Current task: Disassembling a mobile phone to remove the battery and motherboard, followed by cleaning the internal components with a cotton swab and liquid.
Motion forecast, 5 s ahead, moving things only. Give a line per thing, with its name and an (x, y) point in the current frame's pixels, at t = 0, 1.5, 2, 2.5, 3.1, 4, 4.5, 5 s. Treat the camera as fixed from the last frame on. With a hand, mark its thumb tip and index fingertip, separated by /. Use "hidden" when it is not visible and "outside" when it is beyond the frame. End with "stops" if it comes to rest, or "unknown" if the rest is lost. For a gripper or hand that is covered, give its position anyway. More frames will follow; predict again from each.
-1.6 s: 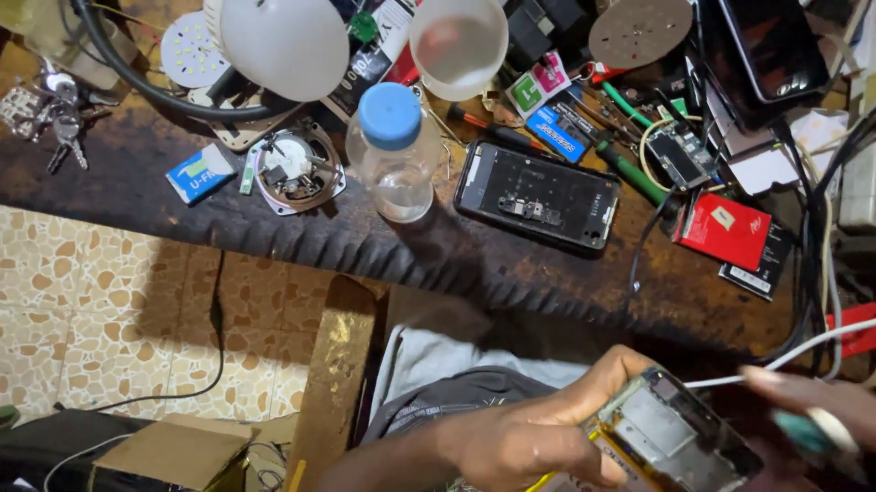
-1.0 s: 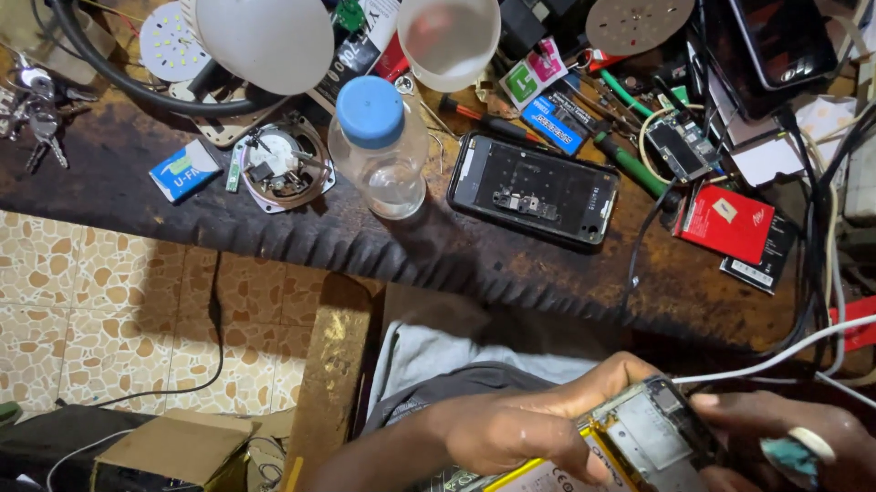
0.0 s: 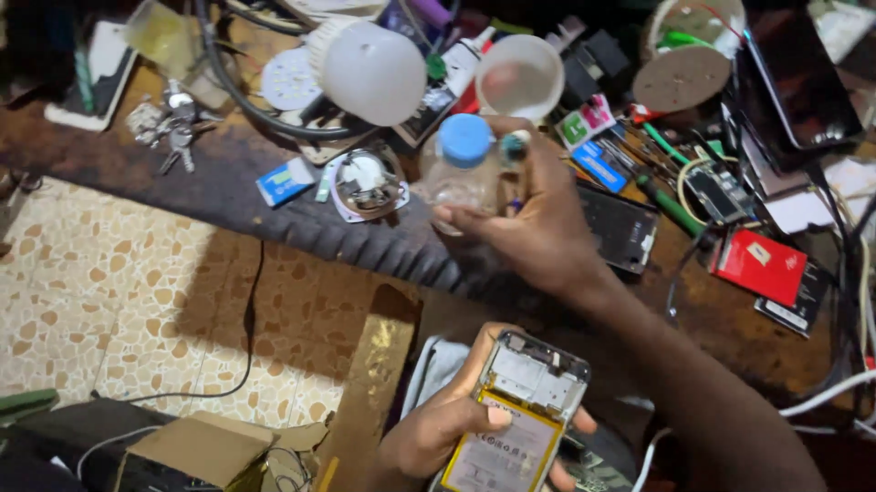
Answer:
opened phone with yellow-edged battery: (509, 430) (600, 430) (597, 427) (583, 419) (529, 398) (581, 407) (596, 430) (604, 431)
white and blue toothbrush: (515, 178) (711, 427) (725, 423) (624, 306) (530, 197) (785, 331) (689, 366) (698, 378)
clear plastic bottle with blue cap: (461, 175) (733, 277) (734, 274) (598, 212) (475, 157) (480, 147) stops
left hand: (509, 417)/(534, 365) (588, 407)/(620, 358) (590, 402)/(618, 354) (574, 416)/(595, 367) (522, 397)/(545, 346) (580, 398)/(612, 355) (598, 421)/(638, 361) (609, 421)/(651, 376)
right hand: (443, 215)/(479, 131) (651, 448)/(640, 320) (664, 450)/(650, 311) unknown

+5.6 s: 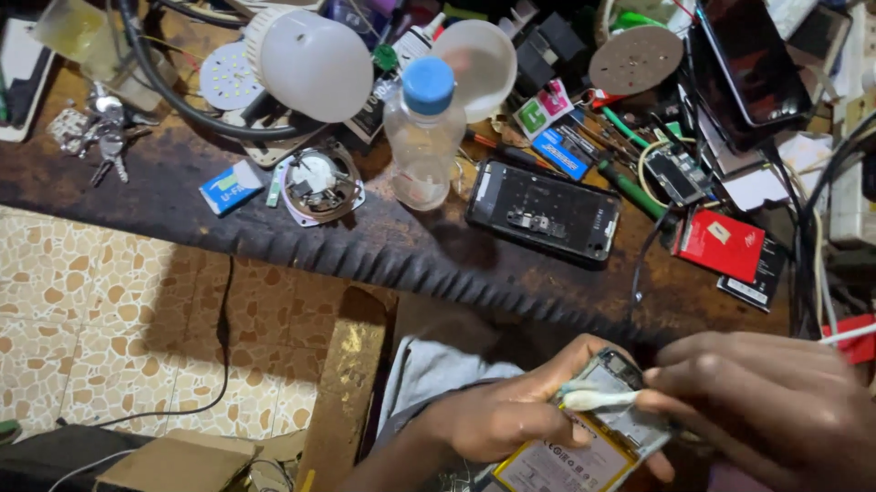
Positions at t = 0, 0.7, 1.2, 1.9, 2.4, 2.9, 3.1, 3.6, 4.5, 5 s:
opened phone with yellow-edged battery: (575, 437) (572, 435) (573, 427) (567, 424) (570, 426) (577, 430) (573, 430) (580, 426) (586, 415) (599, 433)
white and blue toothbrush: (653, 398) (706, 366) (660, 379) (672, 406) (844, 426) (666, 379) (665, 377) (785, 389) (716, 273) (694, 259)
left hand: (579, 438)/(616, 386) (577, 424)/(614, 370) (580, 413)/(612, 362) (571, 413)/(600, 371) (572, 415)/(604, 377) (585, 416)/(618, 375) (579, 421)/(613, 378) (581, 420)/(620, 380) (583, 405)/(615, 360) (587, 437)/(649, 401)
right hand: (683, 433)/(662, 387) (706, 410)/(704, 348) (675, 403)/(660, 377) (655, 436)/(597, 364) (760, 405)/(759, 391) (655, 389)/(671, 381) (670, 393)/(670, 375) (797, 403)/(761, 361) (712, 285)/(719, 267) (688, 267)/(693, 249)

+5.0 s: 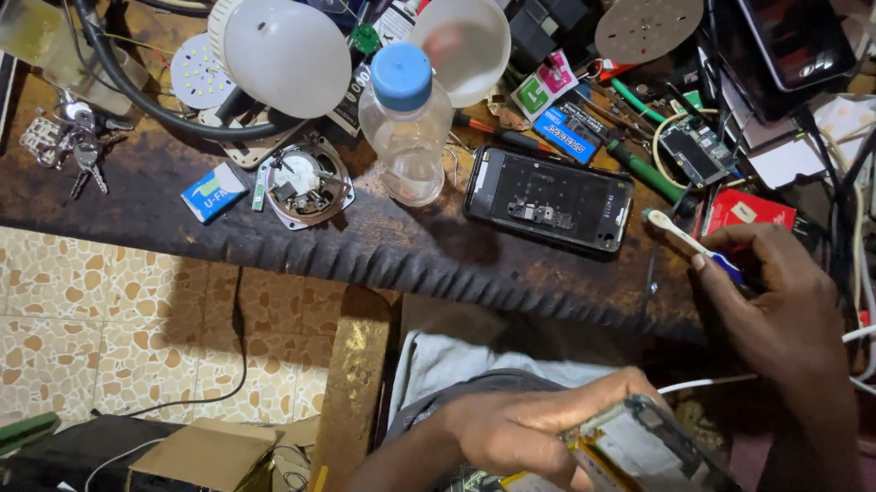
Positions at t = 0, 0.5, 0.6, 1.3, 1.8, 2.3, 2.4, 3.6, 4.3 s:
opened phone with yellow-edged battery: (602, 469) (615, 461) (615, 458) (604, 422) (561, 315) (546, 293) (546, 301) (563, 288) (582, 255)
white and blue toothbrush: (712, 257) (707, 260) (707, 260) (703, 261) (645, 210) (640, 203) (641, 207) (651, 211) (651, 211)
left hand: (588, 477)/(659, 430) (589, 466)/(660, 415) (593, 464)/(656, 412) (593, 411)/(633, 359) (562, 307)/(584, 257) (537, 260)/(577, 234) (538, 265)/(579, 236) (571, 275)/(569, 235) (575, 254)/(559, 193)
right hand: (705, 263)/(710, 243) (690, 263)/(700, 247) (689, 260)/(698, 246) (684, 257)/(694, 245) (638, 211)/(647, 189) (641, 202)/(643, 186) (653, 204)/(653, 187) (586, 300)/(587, 267) (598, 277)/(609, 248)

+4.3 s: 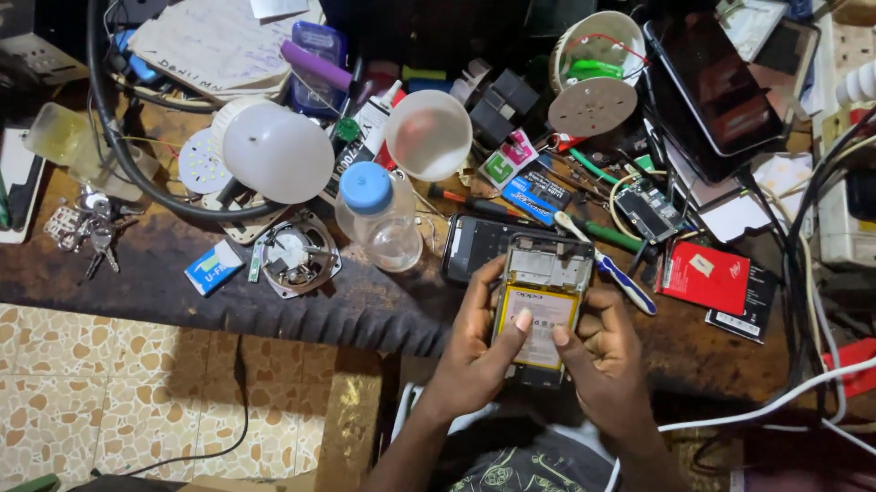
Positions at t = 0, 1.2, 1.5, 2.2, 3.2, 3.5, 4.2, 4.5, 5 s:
opened phone with yellow-edged battery: (539, 312) (520, 288) (518, 295) (500, 371) (508, 370) (510, 367) (532, 366) (527, 318) (530, 279)
white and blue toothbrush: (605, 264) (600, 251) (679, 271) (597, 336) (599, 332) (587, 339) (617, 240) (593, 240) (616, 256)
left hand: (526, 315)/(514, 258) (500, 282)/(483, 214) (503, 288)/(497, 220) (496, 353)/(538, 293) (510, 349)/(540, 286) (513, 351)/(543, 289) (525, 346)/(538, 274) (506, 299)/(507, 225) (496, 277)/(484, 200)
right hand: (557, 330)/(567, 302) (595, 269)/(602, 231) (658, 284)/(658, 239) (595, 380)/(567, 310) (609, 363)/(570, 316) (596, 379)/(562, 324) (610, 262)/(603, 205) (629, 258)/(627, 230) (541, 313)/(541, 301)

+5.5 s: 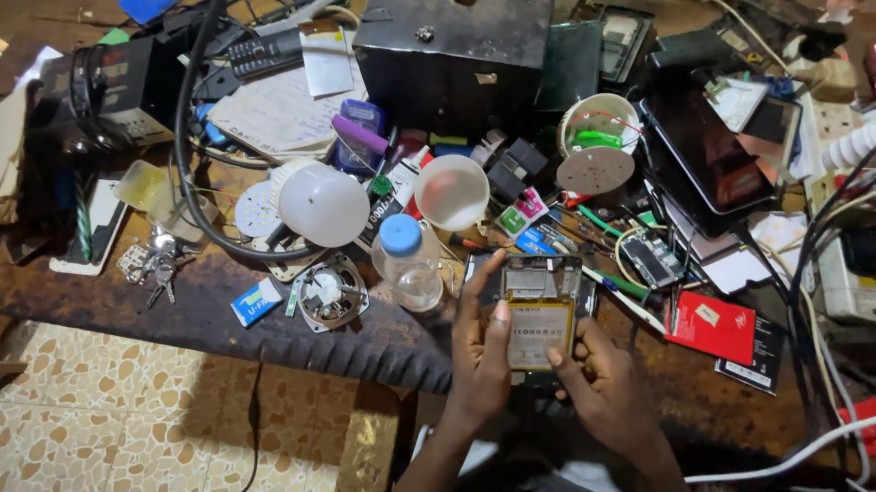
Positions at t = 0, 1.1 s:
left hand: (506, 306)/(502, 255) (488, 305)/(502, 257)

